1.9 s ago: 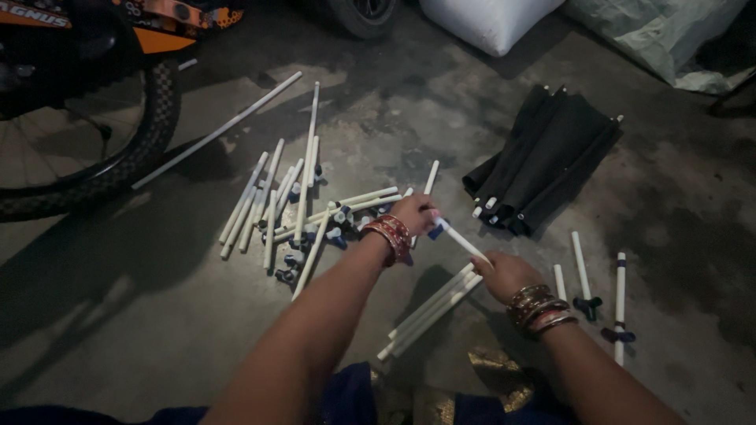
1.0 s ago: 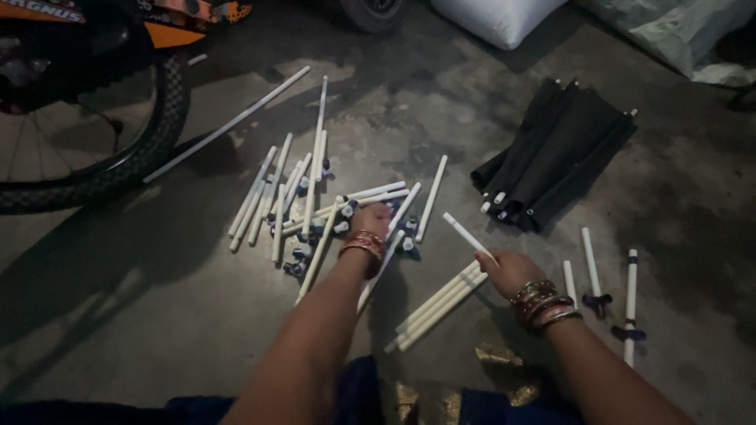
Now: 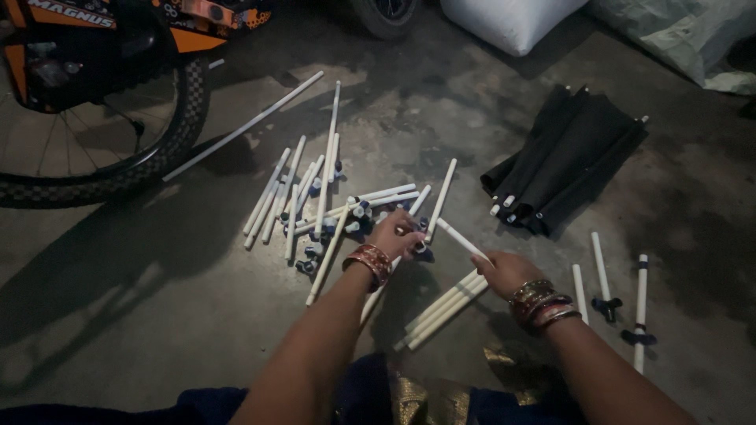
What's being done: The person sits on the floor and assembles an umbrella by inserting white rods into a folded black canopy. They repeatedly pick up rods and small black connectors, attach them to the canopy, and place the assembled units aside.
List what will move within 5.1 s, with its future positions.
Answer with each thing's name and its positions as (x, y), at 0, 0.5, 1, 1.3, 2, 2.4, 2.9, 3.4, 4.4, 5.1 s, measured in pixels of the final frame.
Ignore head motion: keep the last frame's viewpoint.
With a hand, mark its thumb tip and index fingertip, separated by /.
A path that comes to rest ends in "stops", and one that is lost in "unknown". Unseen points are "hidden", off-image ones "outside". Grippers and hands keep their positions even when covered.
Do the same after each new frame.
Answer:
short white rod: (464, 242) (466, 243) (468, 247) (475, 235) (476, 239) (481, 235) (471, 238) (470, 242) (466, 244) (461, 245)
blue and white connector: (408, 231) (428, 222) (434, 225) (442, 211) (445, 216) (403, 199) (429, 216) (434, 219) (428, 217) (423, 217)
left hand: (418, 238)/(411, 225) (430, 232)/(427, 218) (431, 234)/(438, 222) (450, 224)/(443, 191) (440, 219)/(441, 204) (406, 202)/(408, 186) (425, 214)/(429, 209) (439, 221)/(442, 217) (434, 216)/(434, 216) (436, 212)/(434, 213)
right hand: (474, 257)/(481, 265) (475, 257)/(483, 267) (478, 260)/(487, 271) (482, 250)/(487, 255) (483, 251)/(491, 256) (489, 252)/(494, 258) (484, 254)/(490, 259) (481, 256)/(488, 262) stops

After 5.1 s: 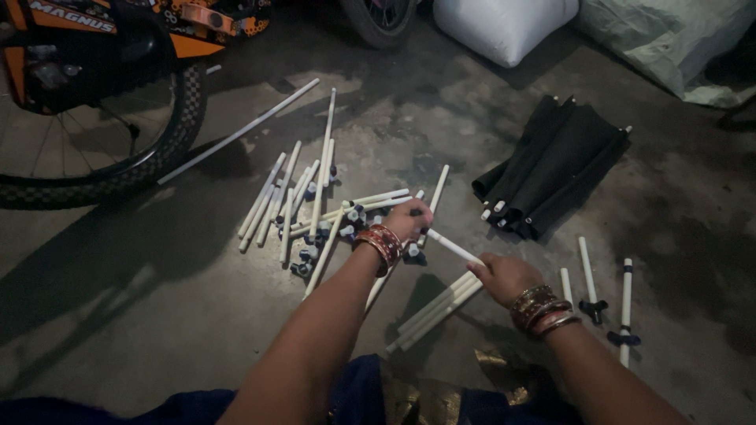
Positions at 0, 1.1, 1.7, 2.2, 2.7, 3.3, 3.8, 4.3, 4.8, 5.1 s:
blue and white connector: hidden hidden hidden hidden (383, 230) (425, 235) (426, 239) (434, 228) (441, 226) (441, 231)
left hand: (432, 217)/(430, 218) (425, 206)/(420, 204) (375, 240)/(379, 233) (350, 245)/(353, 225) (383, 239)/(383, 222) (419, 235)/(430, 225) (428, 237)/(436, 229) (436, 234)/(442, 221) (434, 207)/(431, 204) (434, 215)/(435, 206)

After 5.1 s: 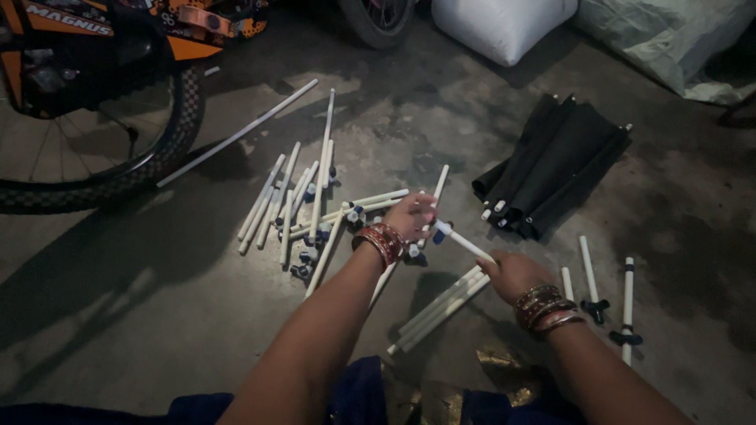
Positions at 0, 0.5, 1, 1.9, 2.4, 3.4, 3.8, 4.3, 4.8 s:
short white rod: (470, 247) (467, 245) (469, 242) (461, 244) (461, 244) (454, 247) stops
blue and white connector: (441, 230) (437, 231) (412, 217) hidden hidden hidden hidden hidden hidden
blue and white connector: hidden hidden hidden hidden hidden (418, 228) (426, 216) (392, 227) hidden
white rod: (325, 254) (325, 254) (325, 254) (348, 239) hidden hidden hidden hidden hidden
white rod: (435, 203) (435, 203) (435, 203) (435, 203) (458, 209) (476, 226) stops
long white rod: (323, 163) (323, 163) (323, 163) (335, 162) (349, 160) stops
white rod: (364, 202) (364, 202) (364, 202) (371, 202) (389, 204) stops
left hand: (434, 215)/(435, 205) (439, 217)/(438, 222) (411, 218)/(411, 212) (334, 239)/(334, 235) (320, 237)/(323, 224) (408, 227)/(410, 212) (419, 222)/(421, 213) (386, 242)/(387, 228) (354, 284)/(353, 264)

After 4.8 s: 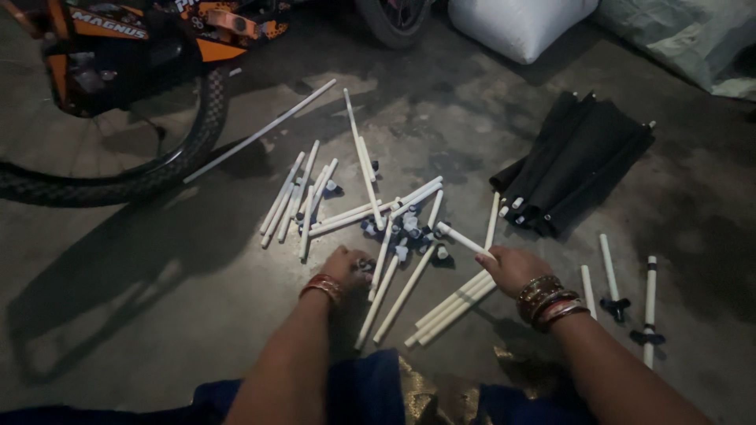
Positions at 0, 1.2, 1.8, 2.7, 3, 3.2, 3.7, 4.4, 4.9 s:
short white rod: (467, 242) (469, 245) (470, 239) (449, 238) (449, 237) (451, 237) (455, 236) (463, 241) (464, 236)
blue and white connector: (364, 266) (441, 227) (406, 226) hidden hidden hidden hidden hidden hidden
blue and white connector: hidden hidden hidden hidden (354, 221) (373, 224) (420, 216) (434, 228) (430, 224)
short white rod: (307, 222) (307, 222) (307, 222) (315, 211) (354, 201) (381, 205) stops
left hand: (367, 279)/(366, 259) (434, 220)/(437, 221) (404, 219)/(407, 217) (302, 228)/(309, 215) (346, 211)/(343, 200) (369, 213)/(362, 214) (414, 208)/(415, 216) (426, 219)/(431, 211) (429, 237)/(423, 223)
right hand: (480, 257)/(490, 259) (480, 257)/(489, 260) (480, 253)/(488, 255) (458, 249)/(466, 251) (459, 250)/(469, 256) (463, 250)/(470, 255) (466, 249)/(474, 251) (473, 251)/(482, 260) (474, 250)/(483, 258)

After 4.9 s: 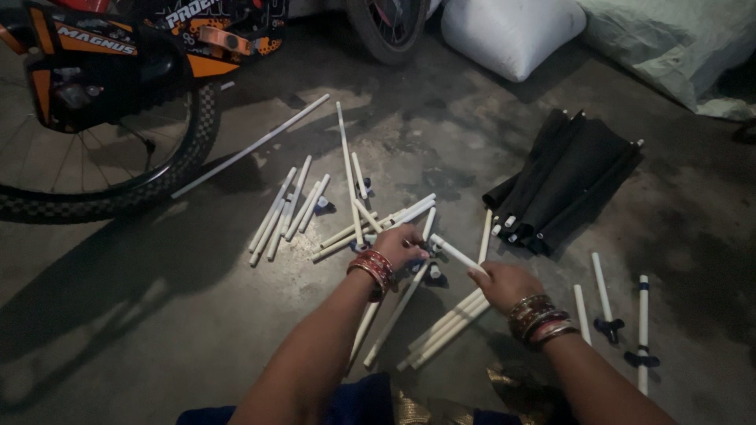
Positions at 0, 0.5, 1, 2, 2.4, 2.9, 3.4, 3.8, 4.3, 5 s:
blue and white connector: (324, 204) (324, 204) (324, 204) (324, 204) (324, 204) (323, 209) (365, 209) (403, 208) (436, 223) (425, 225)
left hand: (425, 256)/(420, 242) (420, 250)/(427, 240) (435, 229)/(428, 216) (357, 231)/(358, 222) (326, 224)/(323, 200) (325, 222)/(327, 217) (333, 227)/(334, 225) (389, 205)/(397, 204) (425, 216)/(434, 217) (418, 225)/(427, 219)

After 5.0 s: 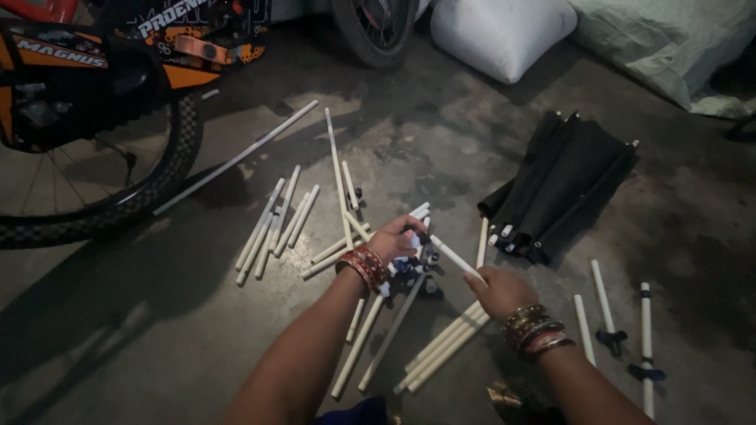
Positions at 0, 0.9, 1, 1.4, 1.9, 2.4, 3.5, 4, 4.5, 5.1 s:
short white rod: (457, 260) (457, 262) (457, 262) (457, 263) (458, 267) (459, 257) (454, 272) (452, 270) (463, 257) (419, 244)
blue and white connector: (418, 238) (401, 223) (401, 224) (402, 235) hidden hidden hidden hidden hidden hidden
small black connector: hidden hidden hidden hidden hidden (509, 268) (480, 266) (480, 265) (494, 257) (531, 254)
left hand: (411, 237)/(420, 230) (405, 222)/(409, 216) (403, 223)/(408, 216) (397, 227)/(407, 221) (429, 252)/(429, 230) (426, 240)/(429, 242) (468, 272)/(457, 290) (467, 272)/(457, 286) (476, 262)/(474, 254) (423, 242)/(430, 247)
right hand: (468, 275)/(475, 282) (470, 278)/(477, 282) (469, 279)/(476, 283) (467, 279)/(476, 286) (467, 282)/(478, 289) (495, 265)/(492, 270) (476, 269)/(479, 263) (472, 269)/(474, 264) (484, 259)/(484, 253) (518, 251)/(518, 247)

